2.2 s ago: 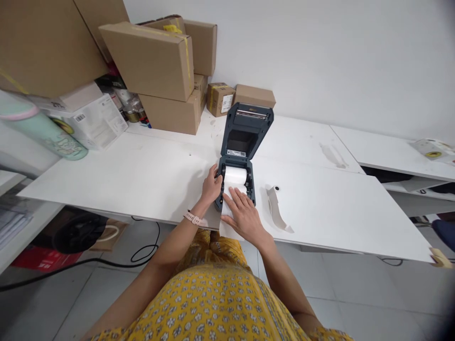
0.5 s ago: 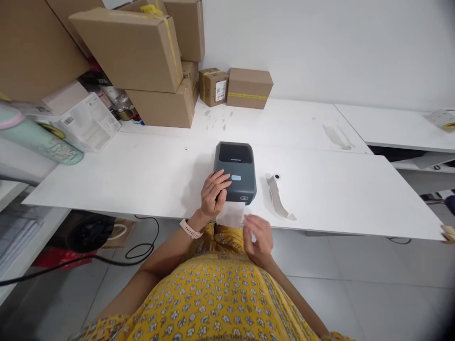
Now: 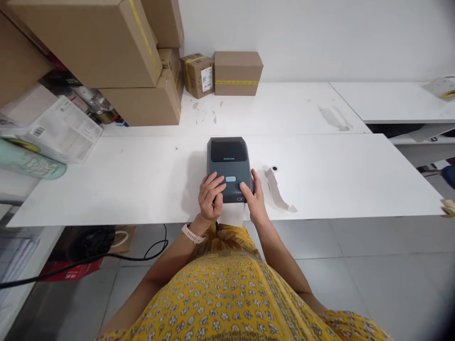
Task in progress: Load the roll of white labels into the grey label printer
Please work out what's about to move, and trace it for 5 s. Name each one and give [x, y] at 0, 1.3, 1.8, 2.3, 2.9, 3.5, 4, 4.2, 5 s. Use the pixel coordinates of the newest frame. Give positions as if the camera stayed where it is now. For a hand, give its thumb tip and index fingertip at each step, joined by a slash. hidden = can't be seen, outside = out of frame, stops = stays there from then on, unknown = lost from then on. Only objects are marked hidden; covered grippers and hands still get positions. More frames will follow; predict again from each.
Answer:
grey label printer: [229, 170] [228, 172] [227, 169] [227, 169] [230, 166] [227, 147] stops
large white label roll: hidden hidden hidden hidden hidden [227, 166] [226, 166] [228, 167] [262, 161]
left hand: [220, 195]/[226, 187] [213, 208]/[210, 205] [215, 198]/[205, 179] [225, 203]/[206, 178] [200, 179]/[197, 161] [212, 171]/[206, 158] [212, 173]/[210, 156] stops
right hand: [242, 183]/[252, 169] [240, 185]/[246, 169] [227, 191]/[228, 179] [232, 187]/[230, 180] [257, 172]/[253, 150] [237, 102]/[243, 82] [226, 172]/[214, 153] [226, 175]/[212, 153] [263, 166]/[257, 141]

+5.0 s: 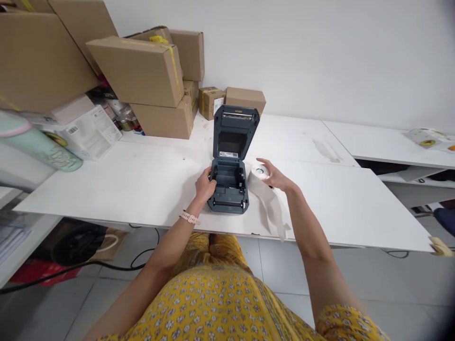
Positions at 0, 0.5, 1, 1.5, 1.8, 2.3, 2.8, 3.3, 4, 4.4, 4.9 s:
small white paper roll: [269, 189] [269, 189] [282, 172] [227, 182] [226, 185] [225, 185] [226, 185] stops
left hand: [214, 182]/[213, 167] [213, 183]/[213, 167] [214, 183]/[214, 166] [214, 182]/[213, 167] [215, 182]/[213, 167] [215, 182]/[213, 167] [217, 181]/[213, 167] [218, 180]/[214, 167] [219, 178]/[214, 166] [220, 178]/[214, 167] [228, 210]/[208, 189]
right hand: [260, 181]/[256, 160] [276, 189]/[272, 177] [276, 179]/[270, 168] [226, 184]/[220, 176] [224, 184]/[217, 179] [220, 194]/[218, 183] [218, 199]/[218, 189] [219, 203]/[216, 196] [220, 207]/[217, 197] [222, 210]/[217, 200] [262, 128]/[264, 116]

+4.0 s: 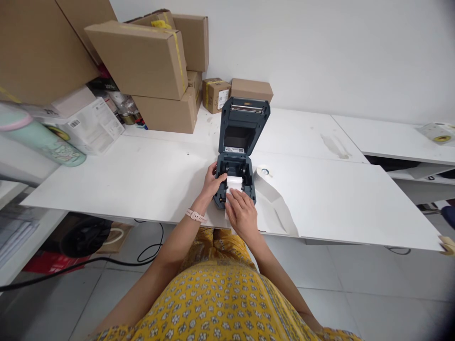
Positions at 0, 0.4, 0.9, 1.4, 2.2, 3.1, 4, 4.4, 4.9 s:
grey label printer: [237, 156] [237, 156] [237, 159] [236, 177] [236, 178] [236, 179] [236, 178] [238, 179] [238, 164]
left hand: [226, 175]/[220, 162] [227, 174]/[219, 162] [235, 207]/[214, 186] unknown
right hand: [227, 204]/[224, 194] [229, 207]/[224, 197] [274, 122]/[276, 109] [265, 168]/[252, 160] [249, 193]/[256, 182] [250, 194]/[255, 182] [237, 193]/[236, 187] [247, 197]/[249, 181] [264, 126]/[277, 100]

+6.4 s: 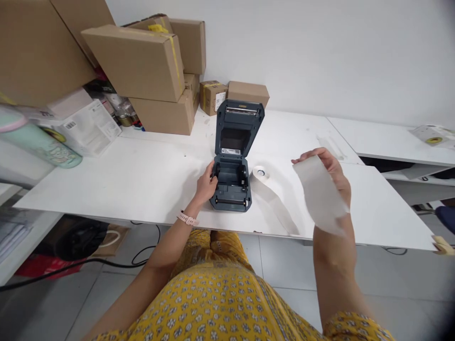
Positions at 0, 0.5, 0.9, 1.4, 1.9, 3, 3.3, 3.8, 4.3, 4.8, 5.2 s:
large white label roll: [259, 177] [259, 177] [259, 177] [274, 164] [230, 171] [230, 174] stops
small white paper roll: [307, 165] [272, 176] [270, 176] [268, 176] stops
left hand: [216, 178]/[214, 161] [217, 178]/[216, 162] [217, 178]/[216, 162] [216, 178]/[215, 161] [215, 176]/[211, 163] [215, 175]/[213, 163] [216, 175]/[214, 163] [215, 175]/[214, 163] [216, 175]/[214, 165] [226, 203]/[214, 185] [225, 206]/[213, 186]
right hand: [307, 173]/[308, 158] [269, 183]/[269, 174] [271, 180]/[263, 163] [271, 172]/[268, 155] [226, 181]/[221, 165] [224, 206]/[220, 192] [224, 207]/[219, 194] [225, 208]/[219, 195] [225, 210]/[219, 199] [258, 163]/[253, 151] [258, 104]/[246, 107]

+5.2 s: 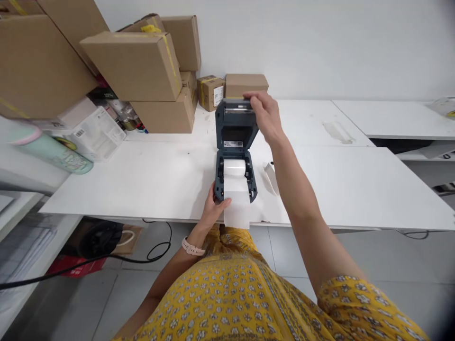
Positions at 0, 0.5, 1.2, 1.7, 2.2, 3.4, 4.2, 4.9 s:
grey label printer: [235, 152] [235, 169] [237, 170] [237, 171] [236, 173] [236, 171] [236, 164] [235, 151]
left hand: [231, 197]/[218, 180] [229, 199]/[218, 180] [225, 183]/[220, 177] [226, 190]/[219, 181] [236, 217]/[235, 221] [237, 199]/[215, 176] [213, 157]/[210, 148] [223, 174]/[218, 159]
right hand: [256, 93]/[244, 98] [249, 186]/[240, 175] [249, 186]/[256, 172] [249, 186]/[256, 173] [249, 186]/[255, 173] [239, 189]/[238, 180] [262, 141]/[265, 118] [232, 166]/[225, 152]

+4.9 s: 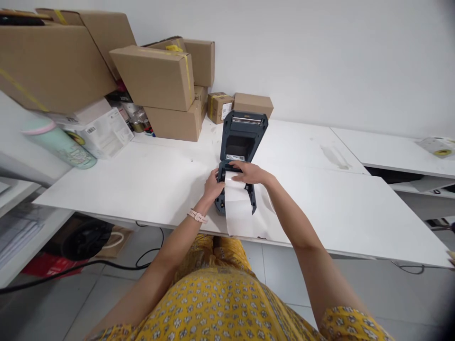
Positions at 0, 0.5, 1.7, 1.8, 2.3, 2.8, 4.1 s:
large white label roll: [235, 179] [236, 181] [260, 172] stops
small white paper roll: [272, 182] [272, 182] [272, 182] [272, 182] [277, 176] [234, 183] [234, 187]
right hand: [234, 178]/[229, 164] [232, 188]/[224, 169] [267, 176]/[266, 159] [275, 177]/[271, 164] [276, 180]/[266, 172] [231, 185]/[227, 179] [230, 210]/[226, 200]

